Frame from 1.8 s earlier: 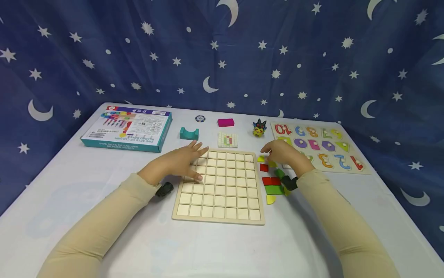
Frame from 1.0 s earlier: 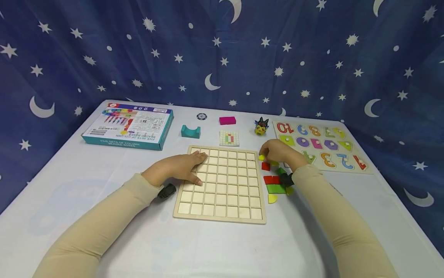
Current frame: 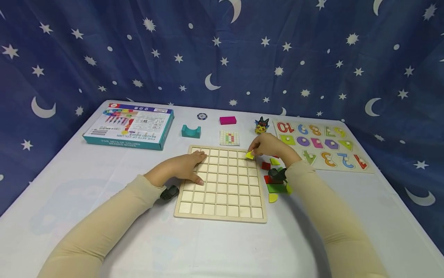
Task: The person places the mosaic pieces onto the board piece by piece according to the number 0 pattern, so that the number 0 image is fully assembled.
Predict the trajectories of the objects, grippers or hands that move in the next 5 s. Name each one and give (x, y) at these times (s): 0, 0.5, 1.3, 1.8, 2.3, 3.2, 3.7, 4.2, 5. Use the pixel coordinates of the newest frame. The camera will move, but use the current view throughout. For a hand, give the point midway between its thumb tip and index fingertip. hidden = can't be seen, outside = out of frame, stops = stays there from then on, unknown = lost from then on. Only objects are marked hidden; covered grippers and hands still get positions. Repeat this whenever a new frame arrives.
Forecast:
yellow quarter-circle tile: (250, 155) (222, 156) (214, 161) stops
yellow quarter-circle tile: (275, 161) (275, 161) (275, 161) (275, 161) (275, 161) (273, 161) (250, 159) (233, 160) (233, 162)
right hand: (250, 153) (222, 154) (214, 159) (242, 156) (269, 161) (272, 160) (250, 156) (232, 157) (243, 157)

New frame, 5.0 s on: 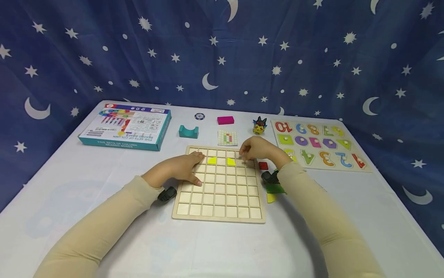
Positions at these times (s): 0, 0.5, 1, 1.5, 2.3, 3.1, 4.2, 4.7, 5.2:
red square tile: (264, 166) (264, 166) (263, 166) (264, 163) (228, 157) (221, 160) stops
right hand: (241, 158) (259, 164) (262, 167) (263, 161) (228, 153) (219, 158) (267, 170) (266, 179) (264, 174)

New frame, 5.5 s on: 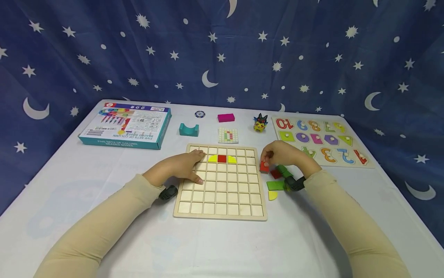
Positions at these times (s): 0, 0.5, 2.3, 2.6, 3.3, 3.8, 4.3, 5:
red square tile: (264, 167) (243, 165) (231, 167) stops
red square tile: (276, 174) (276, 174) (276, 174) (276, 174) (274, 172) (270, 171) (247, 169) (232, 177)
right hand: (265, 164) (242, 162) (265, 166) (275, 172) (273, 174) (270, 168) (246, 167) (233, 171)

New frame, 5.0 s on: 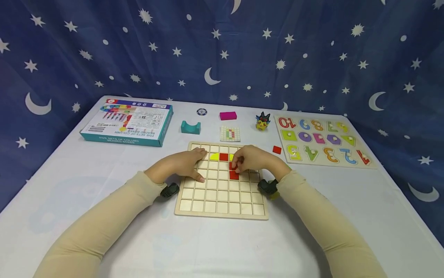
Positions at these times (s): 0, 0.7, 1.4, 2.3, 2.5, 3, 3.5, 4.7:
red square tile: (277, 150) (277, 150) (276, 151) (258, 162) (247, 172) (235, 185) stops
right hand: (234, 170) (272, 147) (274, 152) (257, 160) (246, 169) (232, 181) (234, 180) (288, 185)

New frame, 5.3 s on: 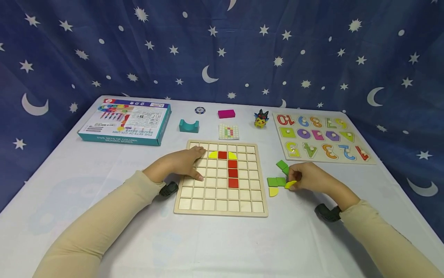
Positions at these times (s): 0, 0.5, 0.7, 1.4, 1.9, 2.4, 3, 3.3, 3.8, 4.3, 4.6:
yellow quarter-circle tile: (291, 184) (279, 177) (276, 178) (252, 178) (236, 192) stops
right hand: (288, 186) (274, 178) (273, 176) (251, 177) (233, 188) (231, 190) (241, 185) (260, 184) (278, 182) stops

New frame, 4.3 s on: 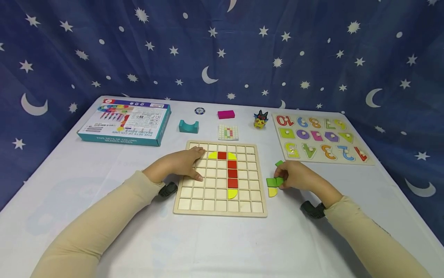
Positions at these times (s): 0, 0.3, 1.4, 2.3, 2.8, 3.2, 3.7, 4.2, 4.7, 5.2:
green square tile: (280, 181) (280, 183) (224, 188) (221, 193) stops
yellow quarter-circle tile: (273, 192) (273, 192) (273, 192) (273, 192) (273, 192) (273, 192) (273, 192) (269, 185) (251, 181) (222, 181)
right hand: (277, 184) (279, 181) (223, 184) (229, 184) (257, 184) (269, 188) (273, 195) (264, 190) (248, 183) (219, 184)

